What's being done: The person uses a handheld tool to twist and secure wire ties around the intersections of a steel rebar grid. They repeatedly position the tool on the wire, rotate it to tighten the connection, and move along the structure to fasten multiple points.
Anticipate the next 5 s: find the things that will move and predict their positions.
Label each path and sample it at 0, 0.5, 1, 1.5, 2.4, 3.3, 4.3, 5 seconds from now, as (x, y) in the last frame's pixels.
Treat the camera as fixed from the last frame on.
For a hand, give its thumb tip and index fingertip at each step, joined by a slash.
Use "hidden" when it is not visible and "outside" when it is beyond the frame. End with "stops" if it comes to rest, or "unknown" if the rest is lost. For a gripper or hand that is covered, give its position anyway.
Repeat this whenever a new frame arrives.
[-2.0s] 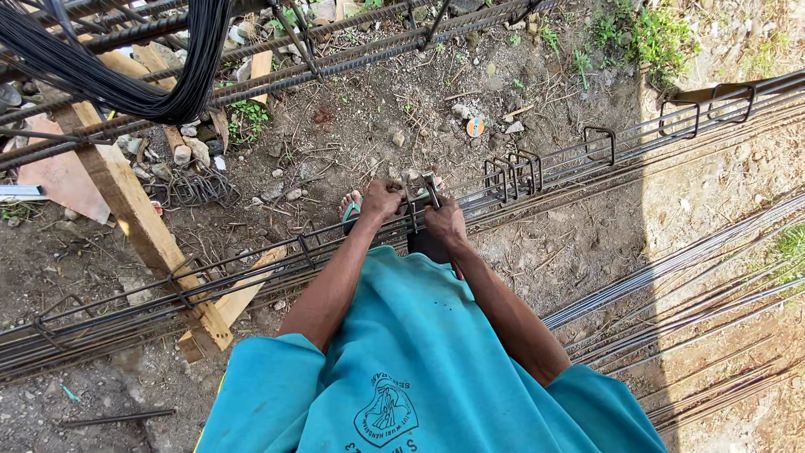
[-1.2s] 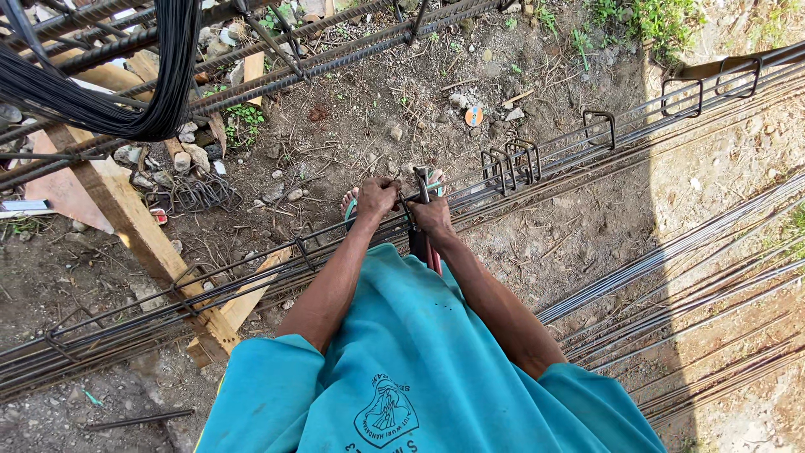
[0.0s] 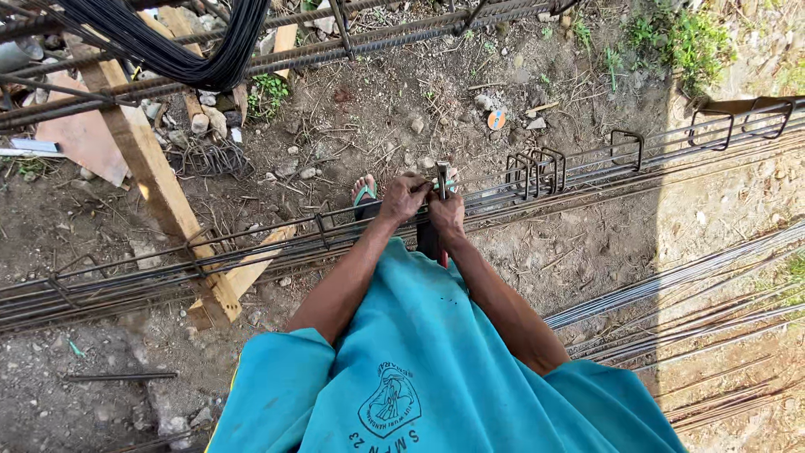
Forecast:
red-handled tie pliers: (443, 209) (439, 206) (446, 205) (453, 218) (449, 213) (446, 208) (441, 198) (461, 189)
left hand: (429, 186)/(430, 188) (426, 189)/(428, 189) (426, 200)/(423, 193) (438, 216)/(425, 218) (420, 211)/(415, 212) (419, 192)/(417, 187) (423, 175)/(424, 178) (427, 197)/(408, 175)
right hand: (433, 194)/(433, 199) (427, 193)/(426, 201) (428, 196)/(429, 205) (429, 209)/(430, 217) (431, 206)/(430, 212) (430, 206)/(429, 212) (428, 197)/(430, 207) (437, 192)/(442, 192)

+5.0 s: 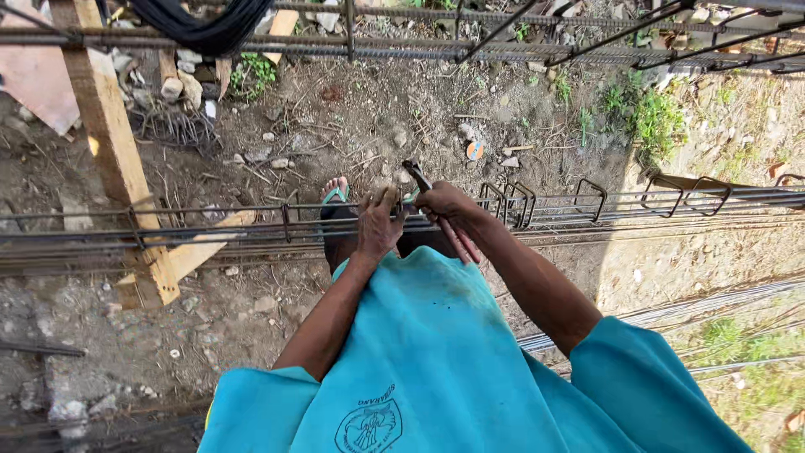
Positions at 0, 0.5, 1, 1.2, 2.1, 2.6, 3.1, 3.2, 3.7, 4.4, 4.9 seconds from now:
red-handled tie pliers: (439, 210) (424, 193) (422, 192) (422, 206) (464, 173) (447, 156) (464, 195) (466, 195) (465, 188) (473, 178) (494, 205)
left hand: (404, 211)/(389, 185) (406, 208)/(402, 197) (402, 201)/(392, 199) (397, 201)/(396, 208) (397, 184)/(400, 185) (396, 183)/(398, 181) (436, 210)/(433, 176) (436, 199)/(435, 180) (441, 204)/(439, 181) (449, 183)/(451, 183) (469, 189)/(469, 197)
right hand: (415, 208)/(419, 210) (400, 201)/(406, 201) (419, 206)/(422, 203) (397, 206)/(405, 208) (461, 185)/(447, 187) (445, 173)/(437, 173) (435, 216)/(444, 206) (438, 214)/(447, 200) (455, 199)/(471, 197) (481, 186)/(479, 179) (487, 213)/(493, 211)

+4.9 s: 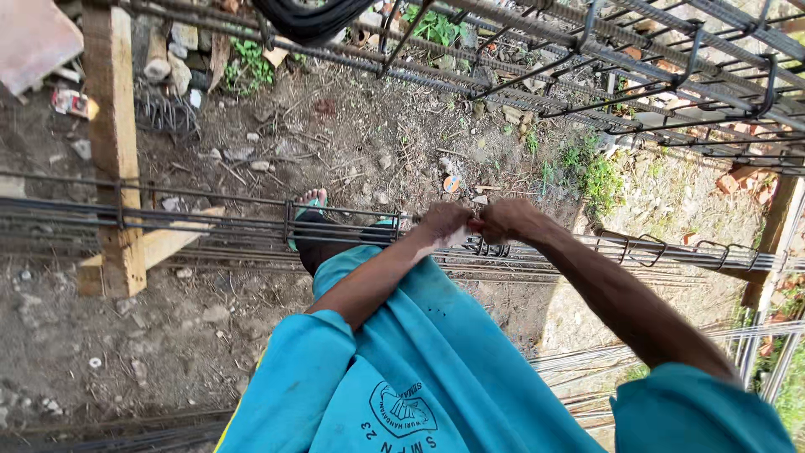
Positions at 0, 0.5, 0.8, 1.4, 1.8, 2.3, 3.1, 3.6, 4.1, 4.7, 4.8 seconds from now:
red-handled tie pliers: (493, 226) (437, 325) (434, 329) (457, 340) (465, 342) (506, 314) (497, 308) (503, 330) (529, 380) (561, 369) (561, 360)
bundle of black tie wire: (308, 25) (308, 25) (308, 25) (308, 25) (308, 25) (308, 25) (325, 4) outside (617, 65) (646, 143) (646, 143)
short piece of tie wire: hidden (420, 303) (417, 311) (434, 320) (435, 314) (451, 330) (471, 269) hidden hidden hidden (554, 327)
left hand: (470, 210)/(468, 217) (423, 289)/(418, 293) (419, 296)/(413, 297) (433, 305)/(428, 308) (416, 296)/(416, 297) (426, 307)/(420, 307) (422, 132)/(416, 28) outside (656, 89)/(702, 58) (590, 272)/(572, 273) (554, 302)/(557, 293)
right hand: (487, 233)/(491, 232) (441, 326)/(429, 335) (442, 315)/(429, 342) (458, 346)/(450, 344) (477, 339)/(462, 360) (490, 325)/(494, 310) (478, 297)/(476, 306) (488, 324)/(484, 336) (519, 371)/(512, 374) (553, 360)/(547, 357) (550, 354)/(542, 356)

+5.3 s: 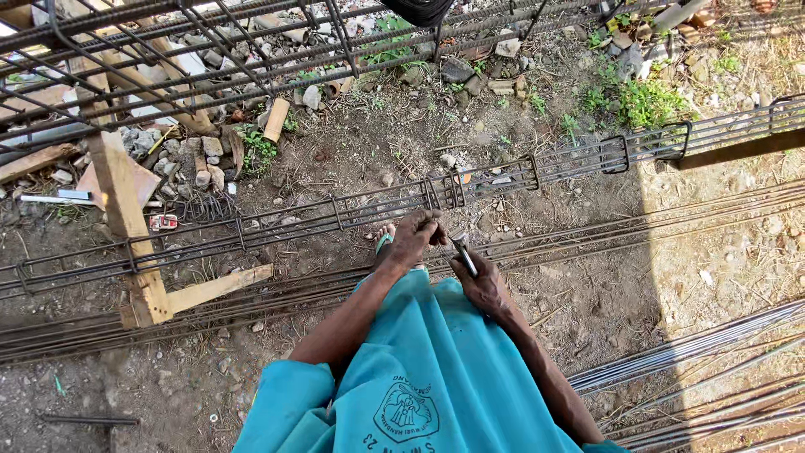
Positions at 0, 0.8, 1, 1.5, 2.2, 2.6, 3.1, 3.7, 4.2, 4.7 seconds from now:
red-handled tie pliers: (467, 260) (487, 246) (502, 251) (518, 254) (540, 270) (528, 259) (514, 244) (498, 241) (465, 235) (477, 238)
square steel stirrup: (430, 194) (430, 194) (430, 194) (430, 194) (481, 185) (441, 192) (442, 193) (444, 207) stops
left hand: (436, 226)/(445, 216) (408, 223)/(381, 193) (415, 213)/(383, 187) (441, 213)/(420, 181) (485, 206)/(482, 162) (450, 211)/(443, 168) (447, 212)/(441, 186) (449, 225)/(445, 221) (442, 220)/(443, 224) (445, 209)/(441, 211)
right hand: (454, 264)/(453, 264) (475, 243)/(478, 248) (494, 248)/(498, 252) (513, 259)/(515, 261) (532, 269)/(532, 273) (521, 264)/(519, 264) (510, 256)/(510, 254) (497, 252)/(494, 251) (466, 244)/(465, 227) (466, 242)/(459, 224)

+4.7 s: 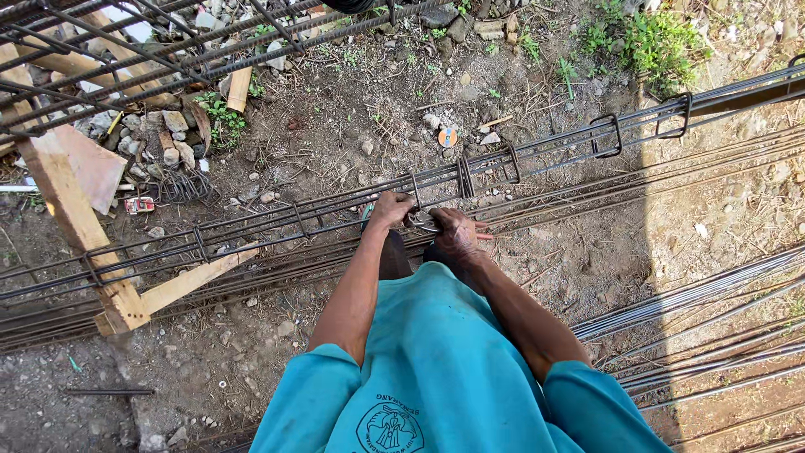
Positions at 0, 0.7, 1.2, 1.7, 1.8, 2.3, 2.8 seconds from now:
red-handled tie pliers: (450, 226) (437, 226) (433, 226) (432, 224) (432, 226) (434, 220) (434, 228)
short piece of tie wire: (421, 219) (417, 203) (416, 202) (416, 204) (416, 205) (414, 204) (422, 210)
right hand: (438, 232)/(430, 213) (422, 211)/(422, 219) (413, 207)/(419, 218) (420, 205)/(426, 216) (418, 205)/(425, 217) (423, 204)/(426, 211) (421, 216)/(420, 218)

